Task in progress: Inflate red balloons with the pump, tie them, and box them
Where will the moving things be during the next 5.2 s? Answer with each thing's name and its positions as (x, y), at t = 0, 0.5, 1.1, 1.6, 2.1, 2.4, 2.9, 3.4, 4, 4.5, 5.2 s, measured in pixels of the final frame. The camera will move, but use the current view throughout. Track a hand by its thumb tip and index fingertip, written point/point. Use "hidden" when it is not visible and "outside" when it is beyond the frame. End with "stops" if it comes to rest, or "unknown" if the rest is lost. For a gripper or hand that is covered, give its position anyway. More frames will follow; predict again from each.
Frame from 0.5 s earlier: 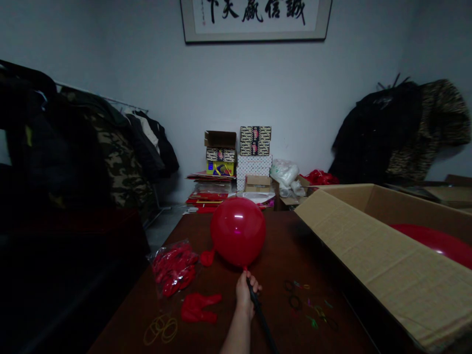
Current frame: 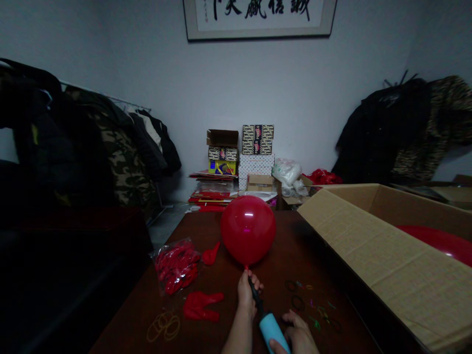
inflated red balloon: (249, 230) (258, 232) (272, 209) (244, 189) (243, 202) (259, 227) (268, 237) (277, 241) (281, 248) (267, 239) (257, 236)
blue hand pump: (271, 331) (267, 324) (282, 323) (284, 316) (279, 315) (306, 344) stops
left hand: (248, 268)/(250, 277) (251, 258)/(254, 268) (240, 240)/(242, 250) (241, 241)/(243, 253) (239, 247)/(242, 261) (240, 252)/(245, 264) (247, 261)/(250, 260) (247, 259)/(250, 261) (246, 259)/(249, 257) (255, 264)/(258, 263) (261, 268)/(265, 270)
right hand: (272, 345)/(282, 350) (268, 329)/(274, 334) (276, 324)/(276, 305) (272, 288)/(281, 290) (267, 290)/(278, 292) (267, 273)/(263, 251) (253, 255)/(245, 252) (257, 257)/(250, 254) (311, 265)/(307, 252) (339, 303)/(341, 303) (308, 267)/(312, 268)

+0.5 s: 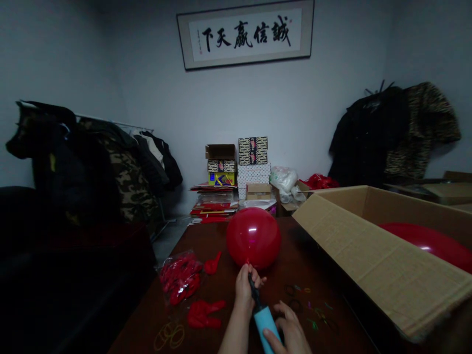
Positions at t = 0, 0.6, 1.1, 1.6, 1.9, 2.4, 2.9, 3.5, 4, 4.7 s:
inflated red balloon: (254, 238) (263, 216) (237, 199) (238, 211) (253, 233) (260, 241) (266, 244) (272, 251) (261, 243) (252, 241)
blue hand pump: (265, 325) (275, 318) (281, 315) (278, 316) (293, 332) stops
left hand: (248, 263)/(251, 272) (235, 245)/(239, 254) (236, 246)/(239, 257) (235, 252)/(238, 264) (237, 257)/(242, 267) (242, 263)/(245, 262) (240, 260)/(243, 262) (242, 262)/(245, 261) (251, 267)/(253, 266) (256, 270)/(260, 272)
right hand: (266, 329)/(273, 335) (271, 321)/(272, 306) (270, 290)/(279, 293) (266, 293)/(277, 296) (262, 274)/(257, 254) (248, 258)/(241, 256) (250, 259)/(244, 256) (302, 265)/(298, 253) (335, 303)/(338, 303) (306, 271)/(310, 271)

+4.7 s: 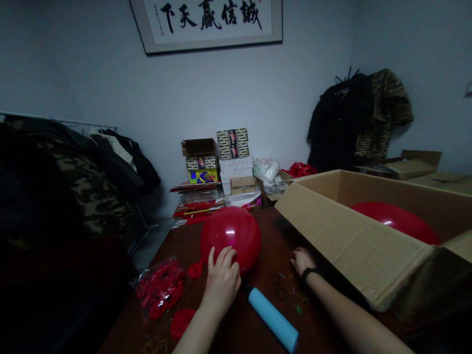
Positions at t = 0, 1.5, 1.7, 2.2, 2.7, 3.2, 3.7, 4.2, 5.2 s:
inflated red balloon: (231, 241) (194, 278) (191, 277) (198, 310) (216, 336) (217, 335) (222, 311) (217, 318) (232, 268)
left hand: (237, 271)/(241, 271) (223, 258)/(227, 258) (223, 262)/(228, 262) (226, 264)/(230, 266) (228, 268)/(233, 269) (235, 277)/(240, 279) (230, 273)/(233, 276) (204, 252)/(207, 254) (222, 261)/(225, 262)
right hand: (289, 258)/(293, 258) (229, 254)/(229, 258) (227, 258)/(227, 262) (233, 263)/(235, 269) (245, 262)/(244, 267) (241, 257)/(233, 248) (249, 247)/(245, 243) (284, 256)/(284, 253) (301, 272)/(307, 276)

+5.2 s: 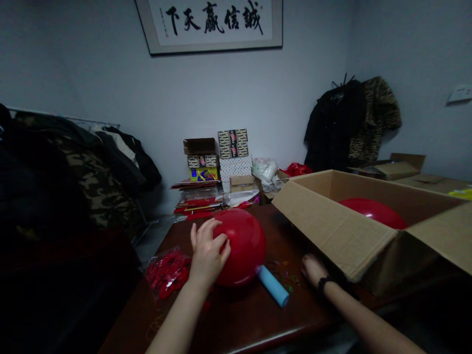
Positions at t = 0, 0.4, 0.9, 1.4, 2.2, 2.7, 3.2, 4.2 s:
inflated red balloon: (235, 247) (239, 243) (221, 269) (220, 269) (221, 267) (233, 248) stops
small rubber band: hidden hidden (242, 249) (240, 250) (242, 250) (292, 251) hidden hidden
left hand: (227, 241)/(229, 243) (238, 247)/(242, 247) (237, 251)/(239, 252) (238, 254)/(240, 255) (236, 252)/(239, 254) (233, 253)/(237, 254) (234, 253)/(238, 255) (239, 253)/(240, 256)
right hand: (294, 258)/(298, 262) (254, 246)/(254, 247) (245, 251)/(244, 252) (243, 253)/(242, 253) (248, 248)/(249, 250) (291, 249)/(294, 253) (302, 260)/(305, 263) (287, 268)/(291, 270)

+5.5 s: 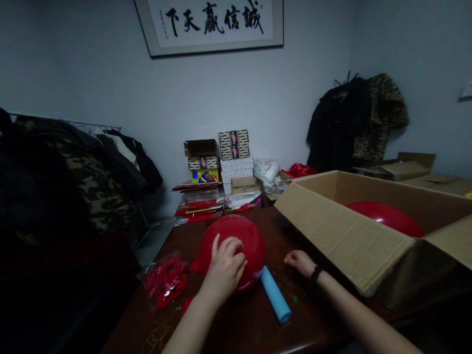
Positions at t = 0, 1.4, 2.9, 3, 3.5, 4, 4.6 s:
inflated red balloon: (232, 254) (212, 286) (231, 269) (229, 273) (234, 265) stops
small rubber band: (285, 262) (249, 264) (244, 262) (245, 263) (240, 258) stops
left hand: (244, 261)/(246, 262) (249, 267)/(251, 269) (243, 263)/(246, 267) (244, 263)/(246, 266) (237, 252)/(240, 259) (239, 259)/(243, 264) (236, 261)/(243, 257)
right hand: (282, 259)/(287, 264) (251, 267)/(252, 270) (246, 268)/(241, 261) (246, 266)/(242, 264) (247, 261)/(241, 259) (248, 261)/(243, 258) (243, 262)/(239, 254)

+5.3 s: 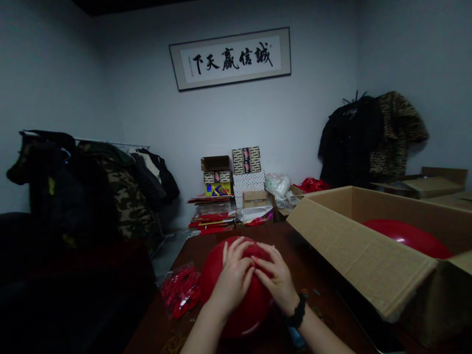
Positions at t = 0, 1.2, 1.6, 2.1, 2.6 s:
inflated red balloon: (237, 286) (252, 265) (251, 267) (247, 289) (246, 284)
small rubber band: (253, 265) (251, 275) (254, 277) hidden hidden
left hand: (250, 268)/(256, 269) (247, 276)/(253, 279) (251, 280)/(252, 283) (234, 262)/(237, 268) (232, 261)/(240, 263)
right hand: (258, 270)/(252, 262) (256, 277)/(252, 277) (257, 279)/(252, 278) (257, 270)/(255, 272) (252, 273)/(252, 275)

